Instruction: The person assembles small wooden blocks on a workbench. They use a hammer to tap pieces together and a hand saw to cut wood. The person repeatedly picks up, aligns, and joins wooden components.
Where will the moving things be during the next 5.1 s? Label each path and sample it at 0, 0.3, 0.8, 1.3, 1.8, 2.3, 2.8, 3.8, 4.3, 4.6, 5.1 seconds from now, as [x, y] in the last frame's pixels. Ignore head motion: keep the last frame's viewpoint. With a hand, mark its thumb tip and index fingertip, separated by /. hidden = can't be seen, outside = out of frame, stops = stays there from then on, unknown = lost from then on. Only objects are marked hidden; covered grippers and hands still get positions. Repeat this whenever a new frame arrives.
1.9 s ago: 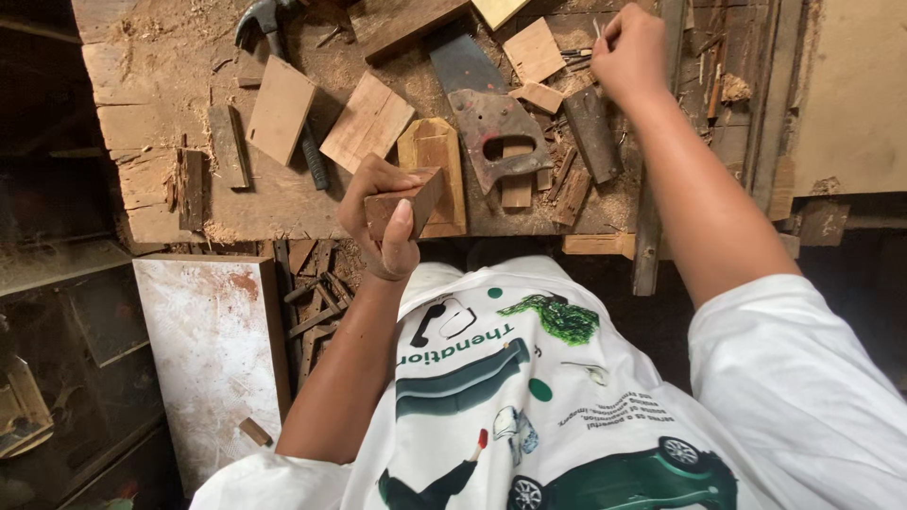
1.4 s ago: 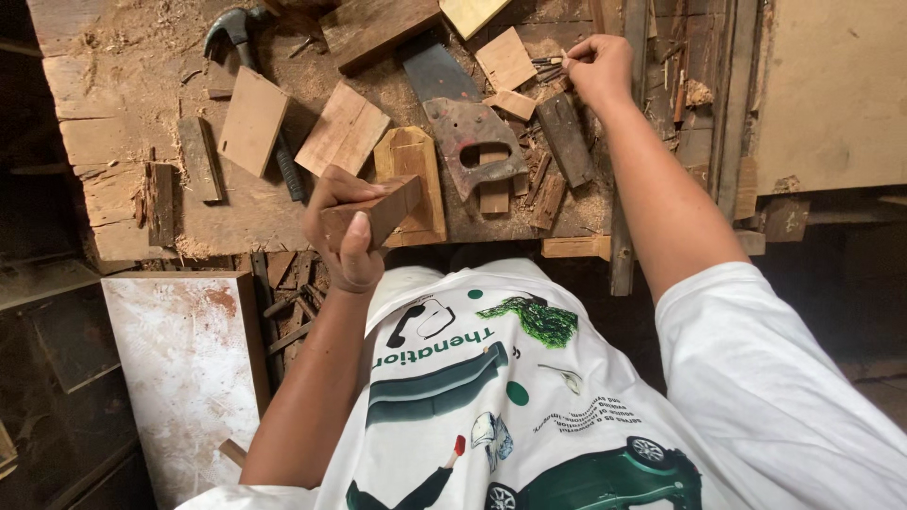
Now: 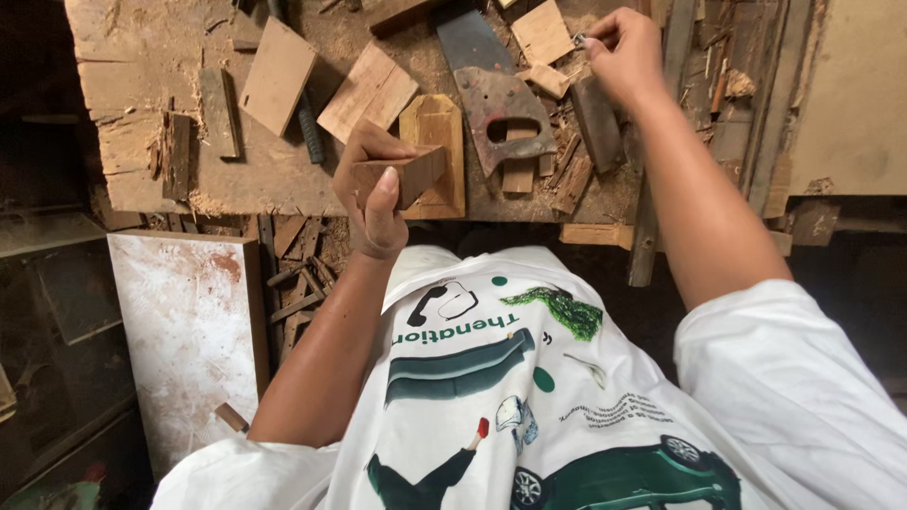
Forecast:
long dark brown wooden bar: [404, 176] [406, 177] [409, 176] [408, 175] [401, 174] [358, 175] [352, 183] [508, 208] [488, 198] [465, 192] [421, 186]
small metal nail: [582, 40] [475, 137] [454, 154] [452, 156] [450, 154] [438, 152] [450, 164] [520, 179] [501, 171] [480, 169] hidden
left hand: [391, 175]/[399, 162] [396, 176]/[405, 161] [394, 177]/[403, 160] [388, 176]/[397, 158] [376, 174]/[391, 156] [298, 174]/[328, 160] [299, 182]/[333, 166] [514, 219]/[516, 189] [487, 213]/[481, 179] [457, 205]/[460, 176] [413, 188]/[427, 160]
right hand: [586, 42]/[585, 34] [478, 143]/[473, 129] [460, 155]/[466, 148] [459, 160]/[466, 156] [458, 160]/[462, 155] [448, 160]/[451, 152] [458, 164]/[463, 160] [523, 184]/[530, 181] [507, 173]/[513, 173] [485, 174]/[491, 175] [464, 161]/[470, 156]

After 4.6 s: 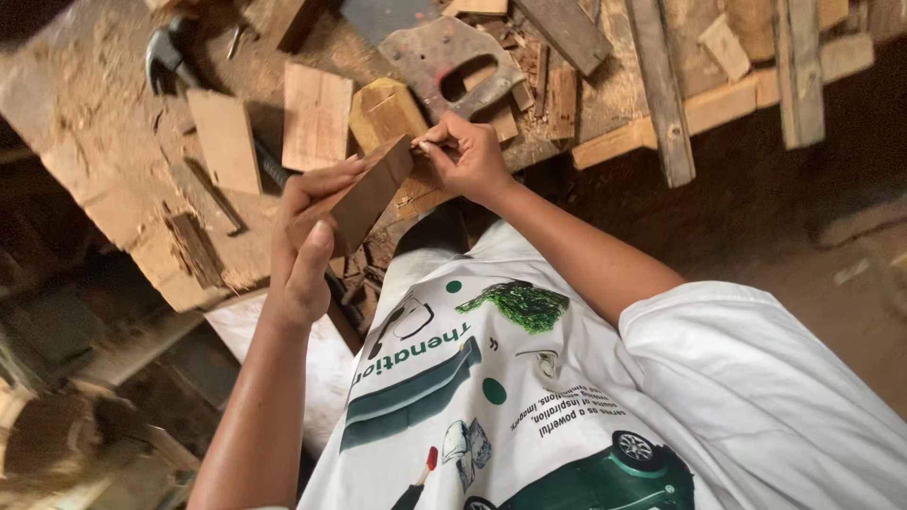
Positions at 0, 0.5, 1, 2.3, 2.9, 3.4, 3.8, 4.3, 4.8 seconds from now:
long dark brown wooden bar: [361, 198] [318, 209] [294, 296] [294, 296] [294, 296] [283, 281] [354, 251] [391, 246] [317, 227]
claw hammer with black handle: [224, 116] [224, 116] [224, 116] [234, 137] [171, 134] [296, 139] [347, 207] [347, 185] [329, 191]
small metal nail: [415, 146] hidden hidden hidden hidden hidden [260, 320] [314, 320] [268, 274]
flat tan rectangular board: [224, 140] [224, 140] [224, 140] [219, 157] [196, 172] [191, 185] stops
left hand: [326, 229]/[346, 185] [294, 222]/[317, 179] [195, 150]/[208, 133] [245, 205]/[259, 211] [207, 200]/[231, 204] [216, 329]/[282, 333] [238, 280]/[287, 291] [310, 283]/[340, 294] [292, 324]/[296, 327]
right hand: [423, 149]/[430, 148] [387, 149]/[390, 141] [192, 161]/[152, 127] [281, 183]/[297, 162] [210, 168]/[218, 157] [370, 223]/[385, 225] [367, 274]/[360, 201] [388, 237]/[400, 228] [348, 245]/[354, 222]

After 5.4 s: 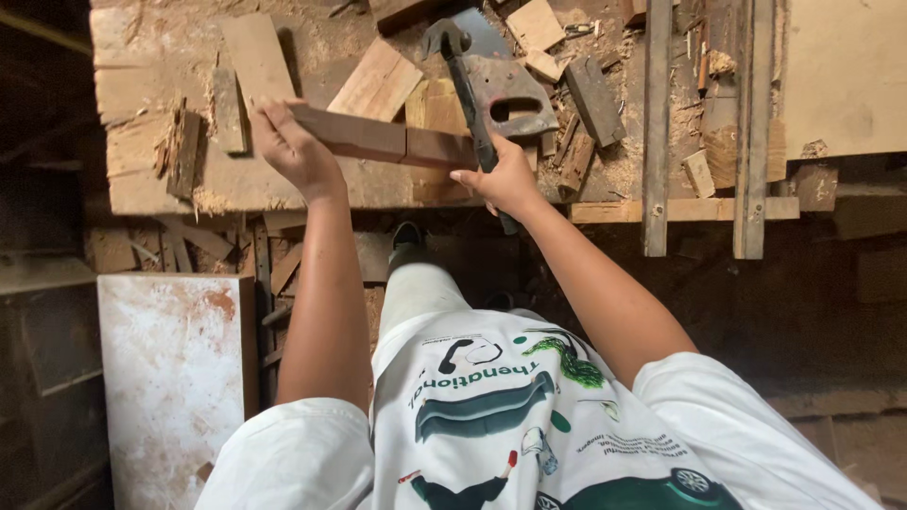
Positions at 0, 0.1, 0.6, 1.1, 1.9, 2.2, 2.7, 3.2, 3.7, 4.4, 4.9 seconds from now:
long dark brown wooden bar: [383, 140] [379, 139] [377, 146] [362, 144] [335, 126] [335, 126] [335, 126] [335, 126] [340, 130] [374, 142] [418, 184]
claw hammer with black handle: [472, 116] [465, 111] [454, 103] [511, 135] [534, 166] [524, 156] [511, 150] [522, 147] [524, 149] [542, 142] [554, 139]
small metal nail: [303, 120] [295, 119] hidden hidden [463, 160] [491, 197] [491, 198] [502, 197] hidden hidden hidden
left hand: [264, 105]/[298, 111] [257, 104]/[291, 109] [301, 95]/[302, 106] [421, 139]/[411, 130] [456, 155]/[452, 161] [482, 189]/[473, 164] [488, 192]/[474, 168] [497, 193]/[489, 167] [397, 145]/[394, 88] [459, 179]/[453, 155] [459, 186]/[456, 166]
right hand: [454, 174]/[469, 130] [453, 172]/[469, 129] [438, 161]/[453, 132] [473, 162]/[483, 156] [519, 200]/[519, 223] [502, 210]/[508, 202] [496, 205]/[500, 199] [506, 203]/[513, 199] [508, 199]/[518, 205] [519, 185]/[527, 193] [528, 179]/[534, 186]

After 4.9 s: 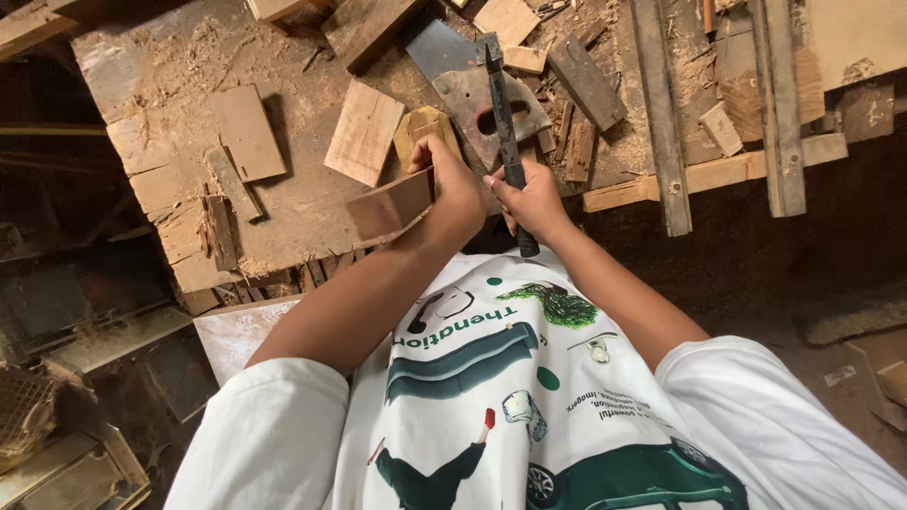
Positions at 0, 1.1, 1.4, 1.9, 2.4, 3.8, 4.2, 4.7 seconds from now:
long dark brown wooden bar: [394, 203] [392, 231] [351, 196] [325, 140] [325, 140] [325, 140] [327, 141] [336, 127]
claw hammer with black handle: [506, 135] [499, 144] [458, 127] [438, 119] [493, 128] [447, 138] [445, 132] [447, 121]
yellow bevelled wooden block: [428, 149] [428, 149] [428, 149] [428, 149] [428, 149] [432, 173] [422, 169] [422, 169]
left hand: [424, 202]/[418, 183] [455, 266]/[438, 193] [378, 259]/[377, 236] [406, 201]/[393, 186] [424, 189]/[392, 185] [422, 196]/[416, 167] [369, 161]/[363, 113] [392, 179]/[396, 148]
right hand: [488, 182]/[497, 187] [477, 194]/[488, 195] [450, 179]/[460, 178] [437, 163]/[450, 165] [478, 175]/[492, 179] [438, 175]/[449, 180] [436, 172]/[447, 178] [434, 165]/[444, 173]

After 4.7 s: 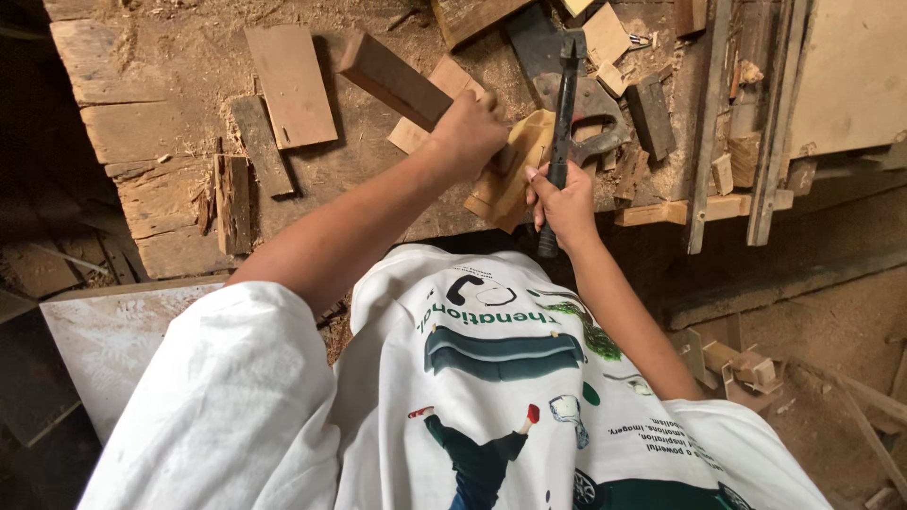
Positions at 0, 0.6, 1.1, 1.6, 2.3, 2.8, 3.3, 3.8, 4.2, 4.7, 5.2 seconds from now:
long dark brown wooden bar: [422, 99] [422, 99] [422, 107] [419, 108] [424, 117] [417, 118] [482, 19] [482, 8] [489, 8] [412, 146] [460, 169]
claw hammer with black handle: [561, 135] [550, 122] [546, 117] [540, 115] [547, 120] [542, 115] [553, 119] [564, 120] [573, 124] [572, 120] [566, 130]
small metal nail: hidden hidden hidden [519, 137] [525, 141] [521, 140] [530, 135] [538, 134] [548, 137] [547, 135] [544, 141]
pale pinkish wooden board: [441, 108] [441, 108] [441, 108] [441, 108] [463, 139] [461, 148] stops
thick rough brown plank: [478, 17] [478, 17] [478, 17] [478, 17] [478, 17] [478, 17] outside outside outside [428, 104] [466, 146]
left hand: [468, 171]/[483, 142] [464, 166]/[483, 139] [453, 161]/[480, 133] [453, 161]/[489, 131] [456, 188]/[428, 144] [420, 140]/[444, 85] [476, 52]/[517, 1] [479, 51]/outside [498, 33]/outside [432, 165]/[411, 81] [487, 188]/[466, 135]
right hand: [531, 171]/[537, 181] [521, 157]/[527, 168] [517, 156]/[525, 166] [512, 152]/[523, 160] [517, 153]/[526, 162] [513, 153]/[522, 162] [520, 147]/[528, 161] [526, 150]/[532, 164] [539, 148]/[544, 163] [535, 151]/[541, 163] [534, 163]/[537, 171]

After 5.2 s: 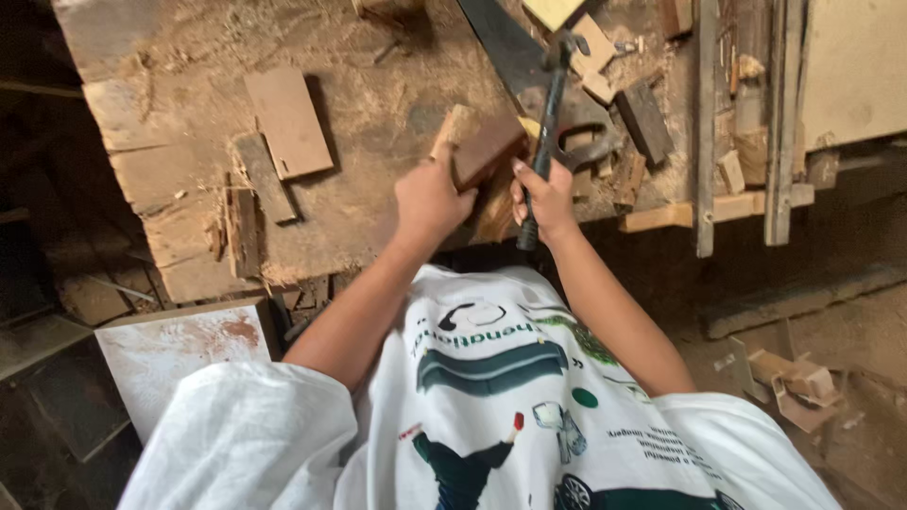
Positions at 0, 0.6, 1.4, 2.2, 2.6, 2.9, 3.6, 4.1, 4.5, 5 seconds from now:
long dark brown wooden bar: [451, 181] [425, 152] [405, 146] [405, 145] [431, 153] [424, 156] [428, 136] [428, 130] [427, 147] [413, 149]
flat tan rectangular board: [289, 122] [289, 122] [289, 122] [291, 115] [319, 120] [318, 120] [360, 183] [381, 177] stops
left hand: [475, 197]/[451, 148] [422, 171]/[445, 135] [414, 169]/[444, 120] [334, 158]/[281, 91] [348, 177]/[336, 101] [347, 150]/[351, 116] [374, 183]/[364, 133] [402, 194]/[374, 146] [384, 182]/[387, 140] [373, 162]/[412, 126]

